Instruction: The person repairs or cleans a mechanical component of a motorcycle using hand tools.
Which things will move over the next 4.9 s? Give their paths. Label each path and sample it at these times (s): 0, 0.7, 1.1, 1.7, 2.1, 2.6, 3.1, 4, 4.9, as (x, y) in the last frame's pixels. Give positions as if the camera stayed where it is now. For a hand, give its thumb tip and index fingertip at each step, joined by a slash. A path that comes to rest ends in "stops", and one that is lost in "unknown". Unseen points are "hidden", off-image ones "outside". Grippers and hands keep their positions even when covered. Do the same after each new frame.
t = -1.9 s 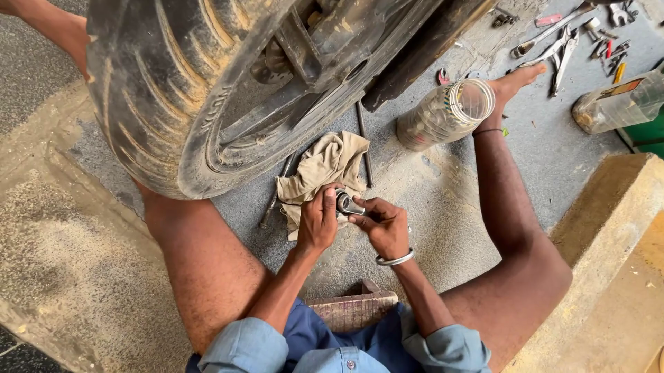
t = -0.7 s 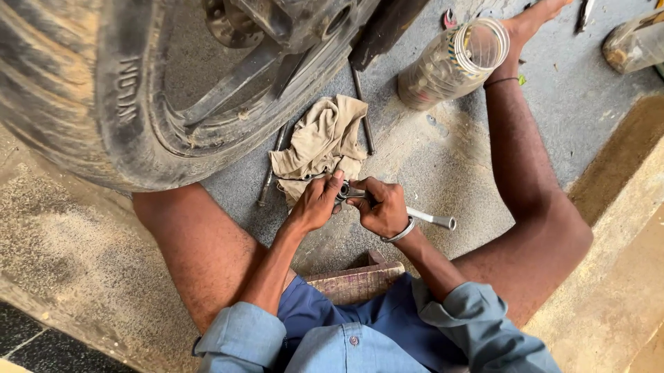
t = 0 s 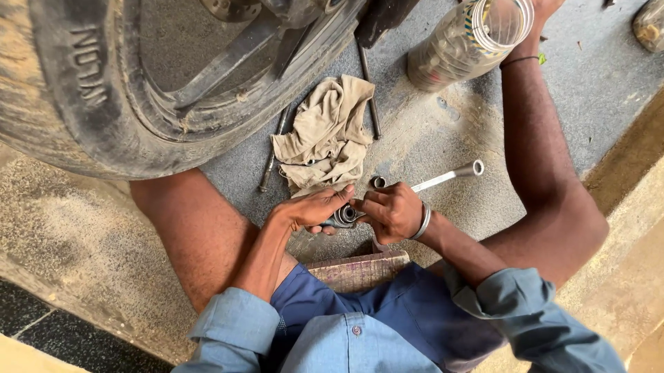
silver offset ring spanner: (417, 189) (403, 199) (399, 202) (388, 199) (397, 181) (408, 171) (417, 168) (388, 215) (351, 241)
round metal speedometer drive housing: (344, 216) (340, 199) (338, 190) (338, 169) (345, 175) (339, 186) (341, 230) (322, 196) (293, 176)
left hand: (351, 189)/(354, 187) (334, 174)/(339, 198) (327, 171)/(335, 196) (320, 157)/(334, 175) (327, 162)/(356, 166) (330, 161)/(341, 193) (353, 201)/(343, 249) (300, 180)/(324, 197) (275, 176)/(294, 154)
right hand: (367, 215)/(357, 201) (353, 199)/(354, 192) (347, 192)/(350, 188) (336, 181)/(344, 168) (356, 182)/(383, 187) (354, 192)/(389, 185) (359, 239)/(388, 206) (332, 198)/(359, 204) (314, 182)/(327, 206)

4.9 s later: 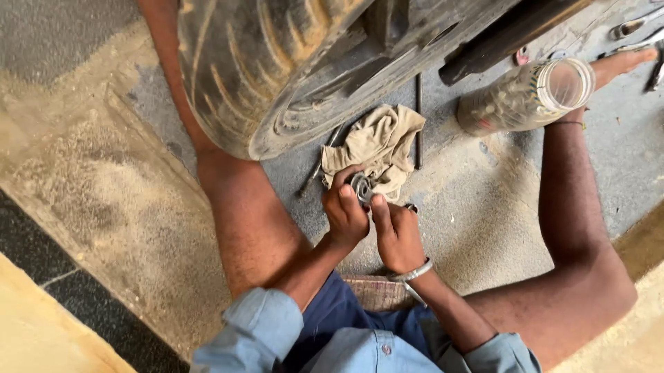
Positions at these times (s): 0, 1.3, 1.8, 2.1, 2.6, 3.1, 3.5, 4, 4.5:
silver offset ring spanner: (399, 259) (465, 220) (453, 223) (431, 235) (412, 234) (414, 235) (437, 228) (463, 248) (475, 256)
round metal speedometer drive housing: (360, 188) (391, 249) (382, 253) (374, 255) (369, 229) (387, 216) (376, 205) (386, 195) (381, 211)
left hand: (348, 183)/(362, 168) (402, 221)/(404, 235) (384, 220)/(391, 229) (374, 213)/(381, 221) (375, 191)/(386, 195) (398, 169)/(407, 179) (374, 152)/(385, 175) (386, 167)/(397, 179) (380, 174)/(398, 194)
right hand: (378, 197)/(379, 222) (393, 276)/(437, 254) (388, 271)/(421, 250) (383, 263)/(400, 241) (383, 245)/(395, 236) (392, 226)/(393, 231) (406, 217)/(415, 218) (419, 214)/(421, 217) (414, 228)/(426, 232)

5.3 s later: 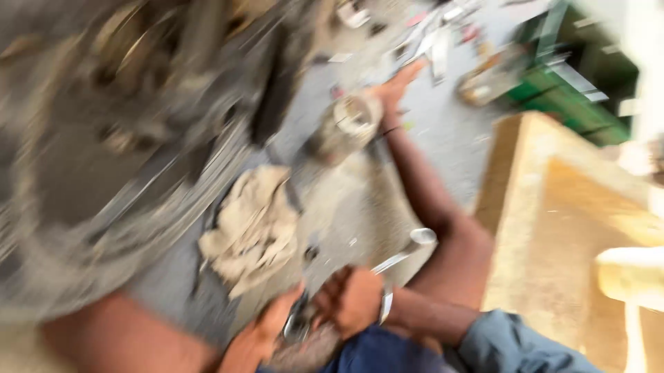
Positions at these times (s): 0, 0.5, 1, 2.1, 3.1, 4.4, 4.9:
silver offset ring spanner: (373, 271) (376, 285) (350, 311) (356, 300) (343, 283) (315, 308) (348, 278)
round metal speedometer drive housing: (298, 321) (276, 285) (277, 288) (282, 269) (269, 268) (254, 288) (284, 310)
left hand: (301, 280)/(315, 309) (273, 268)/(293, 285) (262, 251)/(286, 260) (231, 259)/(274, 253) (236, 229)/(278, 255) (229, 284)/(257, 274) (287, 274)/(307, 298)
right hand: (316, 324)/(332, 300) (307, 289)/(327, 287) (296, 285)/(318, 293) (313, 276)/(329, 285) (295, 277)/(311, 274) (283, 291)/(300, 299) (308, 300)/(324, 287)

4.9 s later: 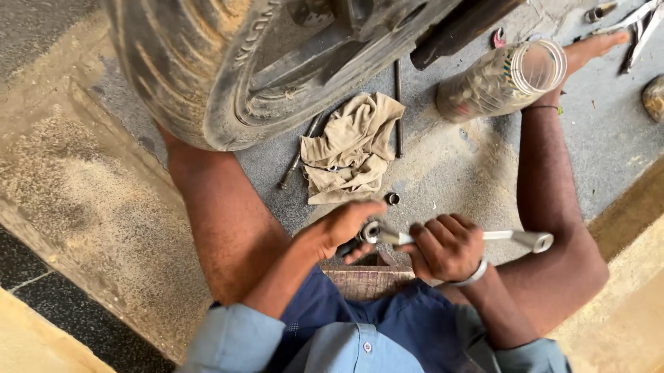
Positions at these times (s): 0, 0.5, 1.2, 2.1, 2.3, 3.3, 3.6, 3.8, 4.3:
silver offset ring spanner: (456, 237) (446, 221) (401, 223) (401, 225) (397, 227) stops
round metal speedometer drive housing: (363, 236) (337, 198) (326, 196) (332, 204) (340, 205) (443, 162) (441, 164) (435, 164) (417, 187)
left hand: (379, 206)/(389, 236) (345, 175)/(358, 215) (331, 173)/(354, 200) (346, 191)/(362, 205) (354, 186)/(363, 199) (375, 175)/(374, 180) (376, 174)/(375, 179) (380, 177)/(378, 174) (402, 200)/(409, 169)
right hand: (401, 238)/(420, 234) (407, 205)/(418, 204) (369, 229)/(381, 227) (376, 228)/(383, 225) (376, 223)/(385, 221) (435, 178)/(435, 183) (437, 182)/(441, 184) (442, 173)/(433, 178) (445, 194)/(429, 212)

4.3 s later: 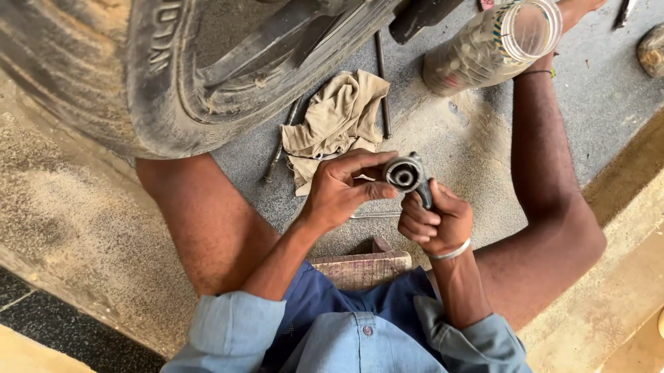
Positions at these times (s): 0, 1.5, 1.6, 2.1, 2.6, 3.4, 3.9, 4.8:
round metal speedometer drive housing: (406, 175) (410, 201) (408, 198) (402, 184) (359, 151) (353, 165) (324, 167) (322, 168)
left hand: (390, 192)/(395, 157) (393, 223)/(396, 182) (391, 218)/(393, 180) (388, 201)/(386, 170) (341, 159)/(341, 145) (340, 167)/(337, 161) (323, 176)/(320, 161) (321, 176)/(317, 156)
right hand: (435, 180)/(420, 201) (438, 198)/(422, 226) (441, 193)/(413, 222) (436, 186)/(405, 204) (403, 194)/(411, 181) (385, 199)/(390, 192) (453, 191)/(458, 185) (392, 197)/(396, 190)

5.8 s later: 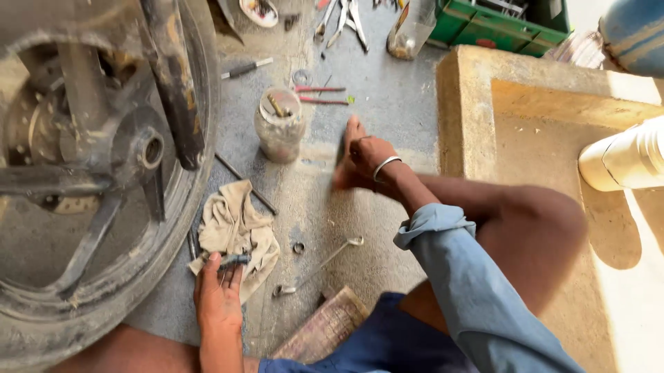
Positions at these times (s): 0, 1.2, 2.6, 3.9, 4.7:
round metal speedometer drive housing: (228, 260) hidden hidden (359, 111) (489, 94)
red-handled water pump pliers: (313, 95) (303, 98) (339, 114) (344, 111) (344, 111)
left hand: (215, 261)/(214, 255) (242, 264)/(243, 262) (63, 266)/(71, 261) (400, 127)/(354, 128) (393, 3)/outside
right hand: (353, 160)/(357, 160) (337, 120)/(338, 118) (335, 128)/(335, 122) (458, 103)/(452, 68) (479, 97)/(490, 86)

